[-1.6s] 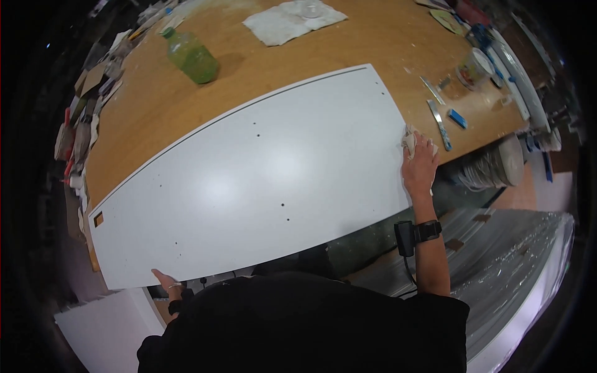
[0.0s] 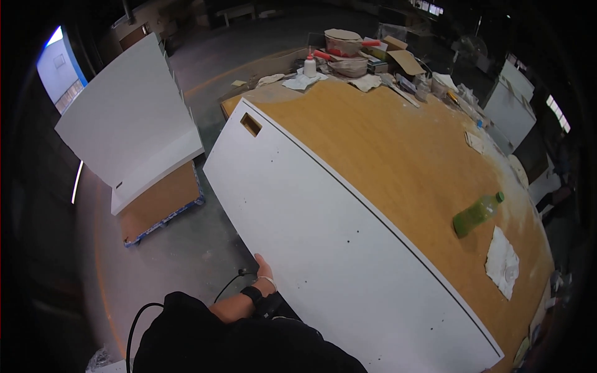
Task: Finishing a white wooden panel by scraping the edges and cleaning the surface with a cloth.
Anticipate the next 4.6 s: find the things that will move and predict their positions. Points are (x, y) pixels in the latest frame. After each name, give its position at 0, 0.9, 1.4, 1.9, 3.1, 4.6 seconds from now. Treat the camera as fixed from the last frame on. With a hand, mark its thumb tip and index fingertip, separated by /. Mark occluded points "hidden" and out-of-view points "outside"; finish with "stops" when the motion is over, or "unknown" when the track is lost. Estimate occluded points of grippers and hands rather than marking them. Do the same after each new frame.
white wooden panel: (331, 256) (173, 155) (148, 156) (137, 160) (168, 163) (169, 163)
left hand: (257, 254)/(276, 258) (153, 231)/(165, 222) (144, 245)/(149, 235) (134, 228)/(141, 224) (152, 198)/(155, 199) (150, 201)/(152, 203)
right hand: (484, 372)/(494, 367) (373, 56)/(365, 63) (223, 53)/(226, 60) (190, 84)/(194, 91) (208, 133)/(210, 134) (204, 133)/(205, 134)

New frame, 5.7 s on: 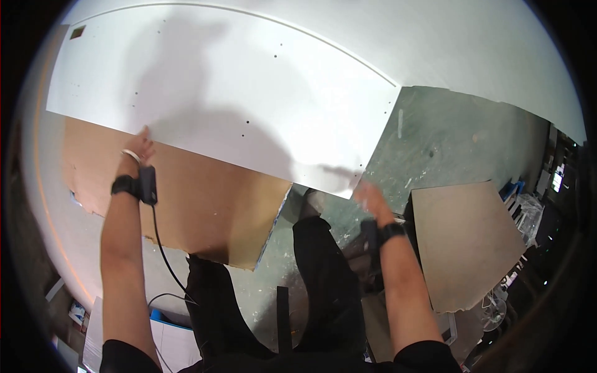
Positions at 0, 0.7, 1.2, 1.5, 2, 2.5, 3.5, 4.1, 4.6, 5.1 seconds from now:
left hand: (146, 129)/(150, 130) (153, 275)/(162, 264) (209, 318)/(208, 300) (276, 353)/(286, 343) outside outside outside/(233, 372) outside/(239, 364) (254, 363)/(258, 350) (271, 343)/(268, 332)
right hand: (352, 193)/(357, 187) (302, 339)/(307, 327) (242, 363)/(244, 356) (247, 367)/(252, 361) outside outside unknown

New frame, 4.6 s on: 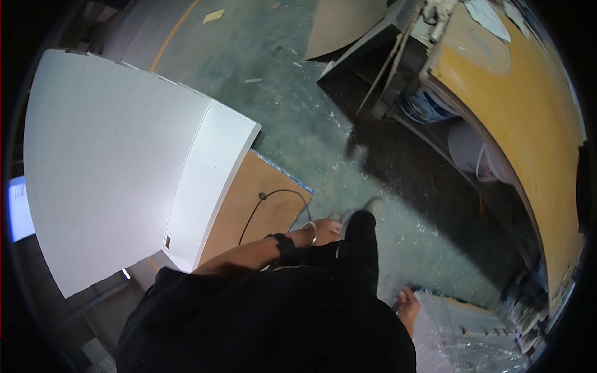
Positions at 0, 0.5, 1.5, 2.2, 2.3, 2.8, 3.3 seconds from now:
left hand: (339, 239)/(340, 227) (319, 206)/(318, 204) (311, 196)/(309, 192) (341, 245)/(348, 234) (348, 255)/(356, 245) (362, 312)/(368, 301) (346, 319)/(353, 309)
right hand: (401, 296)/(404, 289) (406, 217)/(404, 216) (395, 189)/(394, 187) (423, 319)/(440, 312) (431, 342)/(451, 338) outside outside

